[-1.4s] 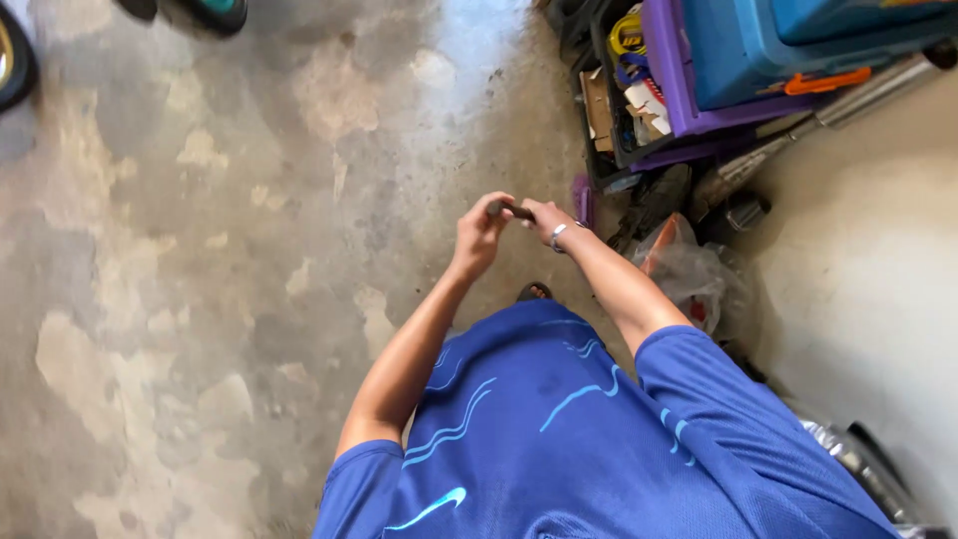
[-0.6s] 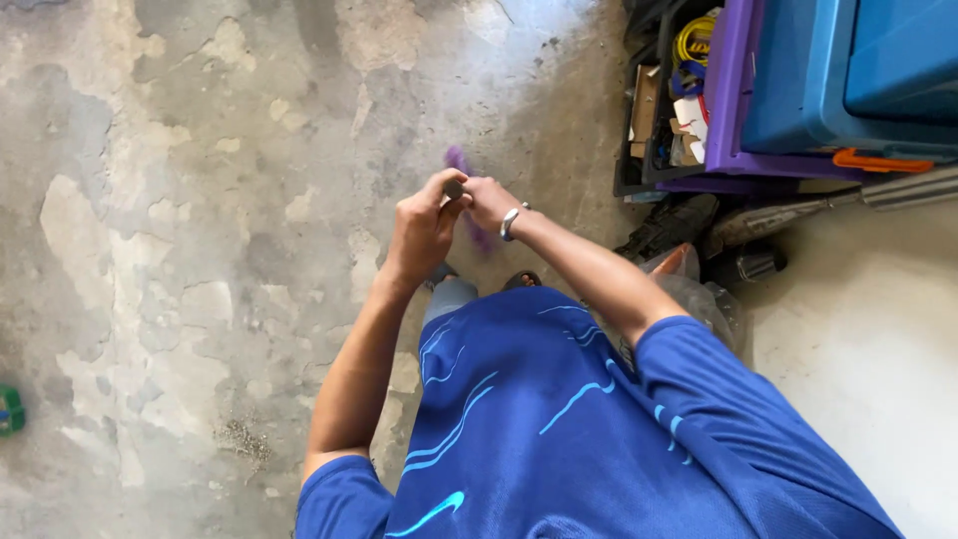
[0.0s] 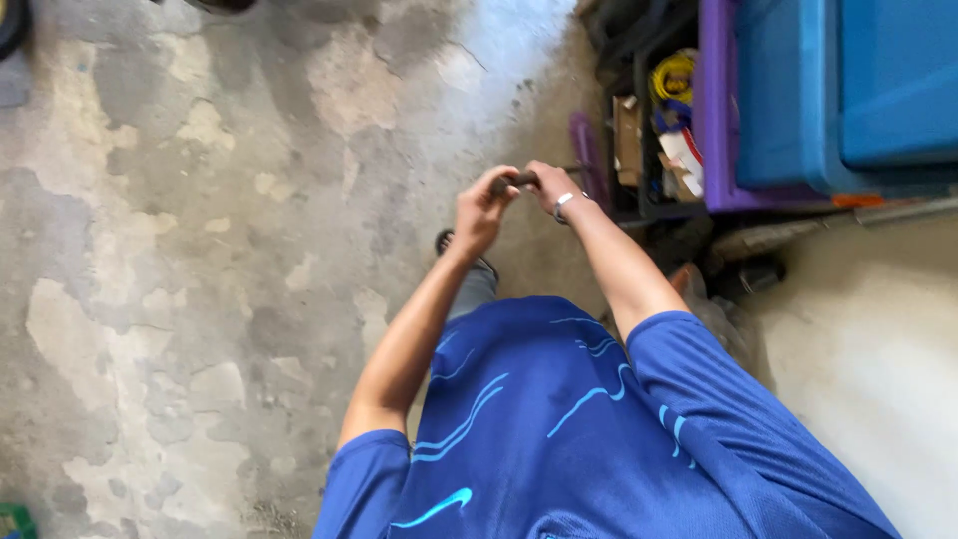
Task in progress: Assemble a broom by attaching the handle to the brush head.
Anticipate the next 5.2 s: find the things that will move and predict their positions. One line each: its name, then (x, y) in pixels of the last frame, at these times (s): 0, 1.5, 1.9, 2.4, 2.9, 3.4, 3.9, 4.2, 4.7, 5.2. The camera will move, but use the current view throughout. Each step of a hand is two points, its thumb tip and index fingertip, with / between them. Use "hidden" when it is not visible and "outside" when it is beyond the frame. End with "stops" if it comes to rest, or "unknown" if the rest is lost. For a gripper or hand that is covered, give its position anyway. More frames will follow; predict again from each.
broom with purple head and brown handle: (534, 178) outside (454, 24) (398, 50) (465, 25) (355, 113) (212, 229) (194, 203) (249, 41) outside
left hand: (516, 189)/(512, 172) (481, 48)/(469, 28) (400, 64)/(388, 50) (370, 27)/(353, 19) (434, 37)/(427, 12) (314, 122)/(299, 114) (152, 238)/(140, 235) (118, 224)/(110, 219) (194, 66)/(182, 61) outside
right hand: (526, 185)/(526, 175) (508, 47)/(503, 49) (443, 84)/(438, 86) (401, 95)/(393, 87) (476, 53)/(468, 50) (373, 136)/(367, 130) (240, 246)/(227, 240) (239, 224)/(224, 223) (284, 73)/(280, 64) outside

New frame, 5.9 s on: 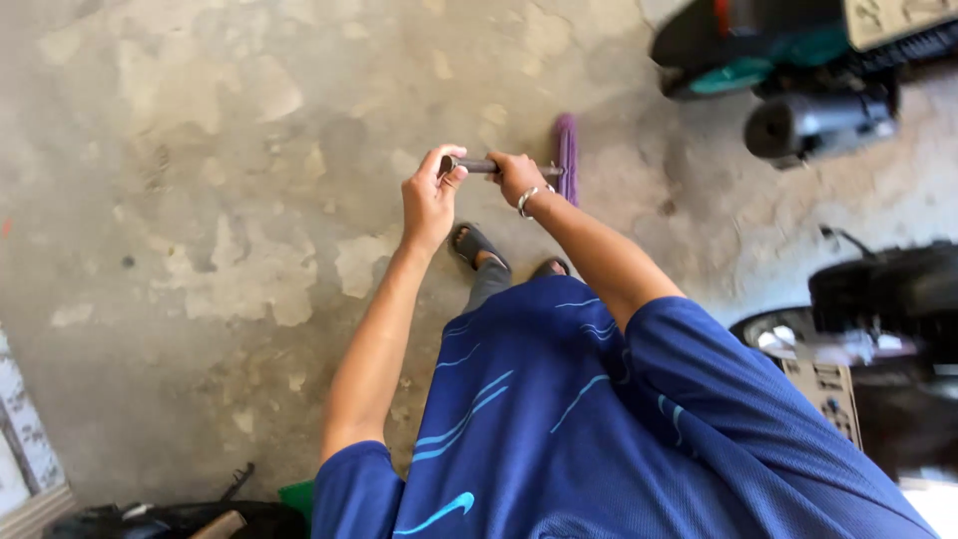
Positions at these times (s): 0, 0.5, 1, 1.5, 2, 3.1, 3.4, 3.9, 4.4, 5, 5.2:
broom with purple head and brown handle: (500, 166) (431, 156) (497, 144) (401, 116) (272, 91) outside outside outside outside outside outside
left hand: (466, 163)/(458, 151) (415, 157)/(408, 138) (471, 130)/(473, 121) (356, 104)/(352, 92) (219, 67)/(210, 56) outside outside outside outside outside outside
right hand: (486, 173)/(488, 162) (433, 165)/(431, 150) (498, 157)/(498, 145) (406, 130)/(405, 120) (291, 109)/(285, 99) outside outside outside outside outside outside

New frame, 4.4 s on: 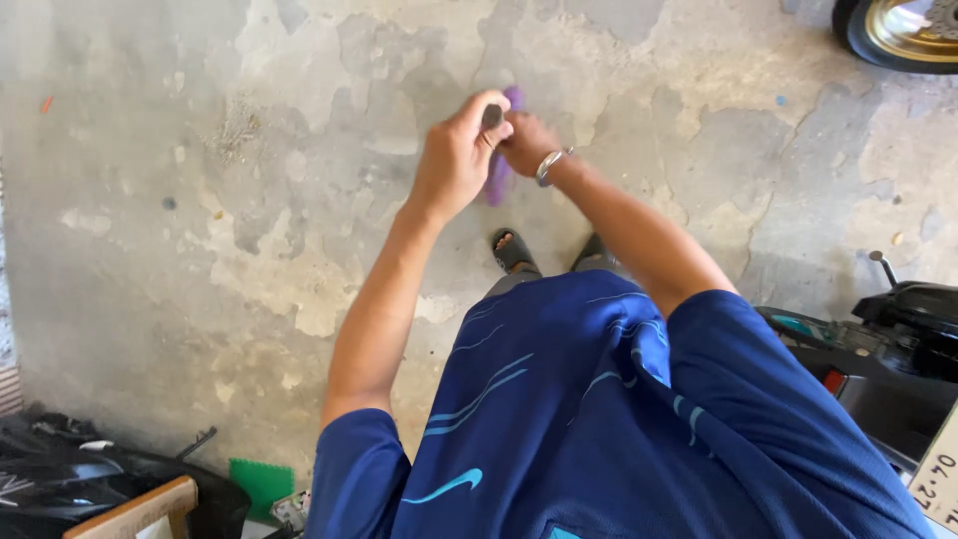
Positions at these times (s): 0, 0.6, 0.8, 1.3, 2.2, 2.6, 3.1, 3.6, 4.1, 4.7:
broom with purple head and brown handle: (500, 127) (744, 78) (776, 75) (688, 74) (335, 121) (359, 8) outside outside (363, 4) (388, 48)
left hand: (509, 122)/(500, 101) (722, 78)/(721, 58) (762, 79)/(761, 58) (664, 78)/(662, 55) (316, 115)/(301, 94) outside outside outside outside (325, 64)/(322, 50)
right hand: (498, 136)/(500, 135) (713, 98)/(721, 87) (738, 100)/(746, 92) (660, 96)/(659, 82) (362, 146)/(352, 136) (380, 49)/(371, 33) outside (429, 3)/outside (387, 48)/(389, 49) (408, 65)/(408, 59)

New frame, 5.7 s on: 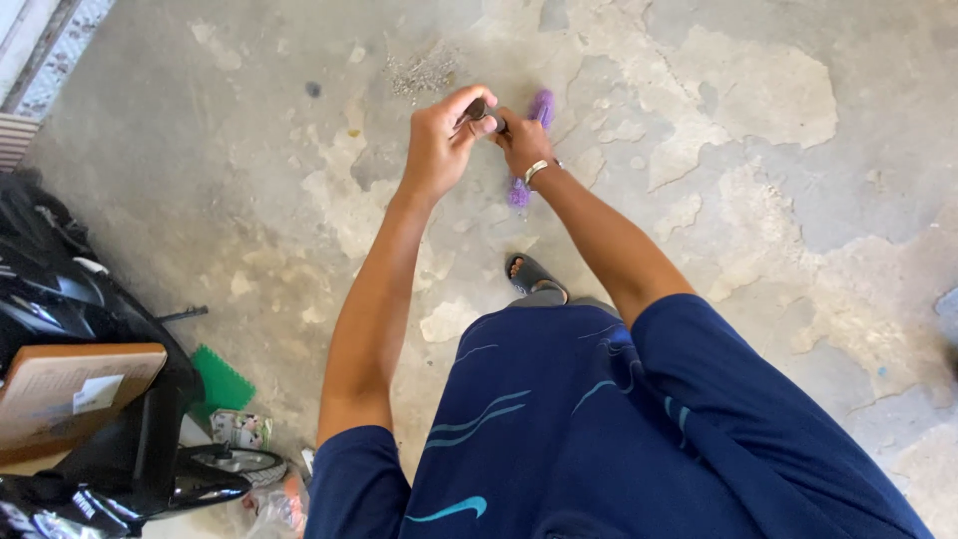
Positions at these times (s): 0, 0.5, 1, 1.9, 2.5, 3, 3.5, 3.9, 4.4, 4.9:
broom with purple head and brown handle: (503, 127) (616, 198) (660, 285) (403, 72) (454, 128) (524, 269) (401, 98) outside outside (561, 58)
left hand: (495, 120)/(486, 104) (611, 174)/(608, 158) (655, 268)/(657, 257) (374, 36)/(373, 18) (423, 87)/(424, 66) (491, 246)/(500, 238) (349, 38)/(356, 27) outside outside (514, 30)/(522, 7)
right hand: (492, 132)/(495, 116) (592, 199)/(601, 188) (638, 286)/(648, 274) (419, 88)/(422, 77) (461, 134)/(470, 128) (520, 267)/(529, 264) (410, 106)/(422, 104) (361, 28)/(370, 3) outside (558, 82)/(564, 78)

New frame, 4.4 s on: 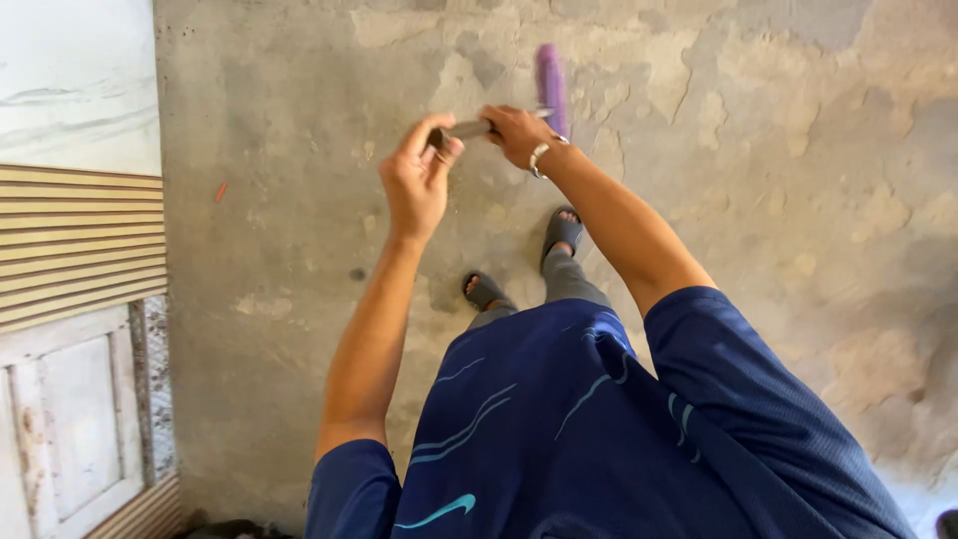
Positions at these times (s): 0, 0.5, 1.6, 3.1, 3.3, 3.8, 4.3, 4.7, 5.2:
broom with purple head and brown handle: (493, 126) (608, 96) (328, 167) (855, 68) (871, 25) outside outside outside outside
left hand: (461, 138)/(450, 122) (585, 109)/(576, 89) (270, 169)/(257, 160) (872, 28)/(887, 10) outside outside outside outside outside
right hand: (488, 135)/(484, 123) (598, 113)/(600, 107) (340, 183)/(339, 172) (820, 82)/(823, 81) (825, 44)/(835, 41) outside outside outside outside

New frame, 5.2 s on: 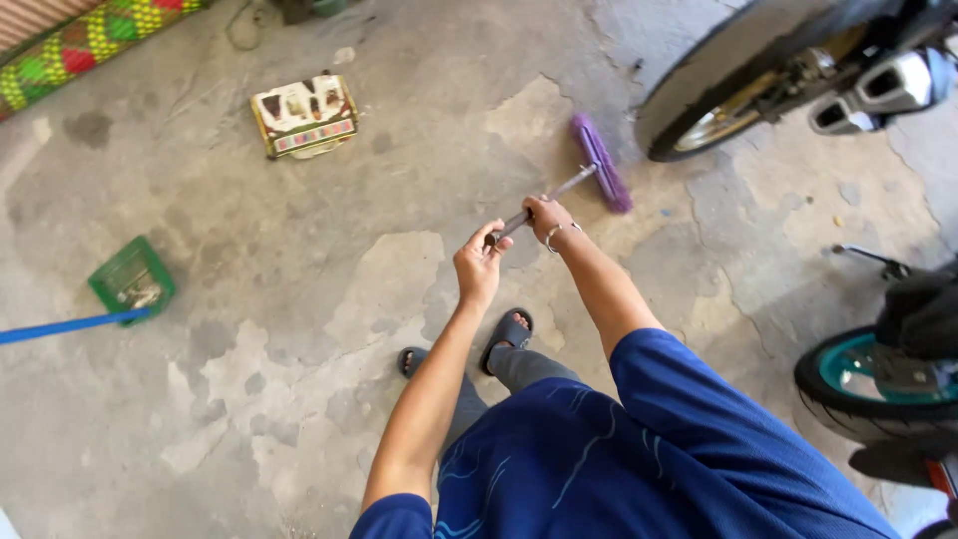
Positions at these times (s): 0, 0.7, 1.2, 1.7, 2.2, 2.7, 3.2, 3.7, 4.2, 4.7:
broom with purple head and brown handle: (539, 207) (345, 298) (234, 368) (279, 237) (382, 141) (256, 257) (239, 215) (318, 198) (191, 412) (132, 490)
left hand: (511, 236)/(499, 222) (297, 331)/(285, 323) (174, 396)/(157, 389) (228, 275)/(215, 266) (338, 148)/(332, 140) (211, 250)/(185, 247) (173, 233)/(159, 232) (273, 218)/(271, 212) (137, 463)/(130, 457) outside
right hand: (524, 220)/(524, 210) (353, 297)/(351, 287) (257, 351)/(250, 342) (309, 240)/(301, 233) (400, 159)/(397, 150) (294, 265)/(280, 267) (273, 236)/(268, 225) (337, 210)/(333, 201) (221, 407)/(220, 397) (172, 475)/(172, 465)

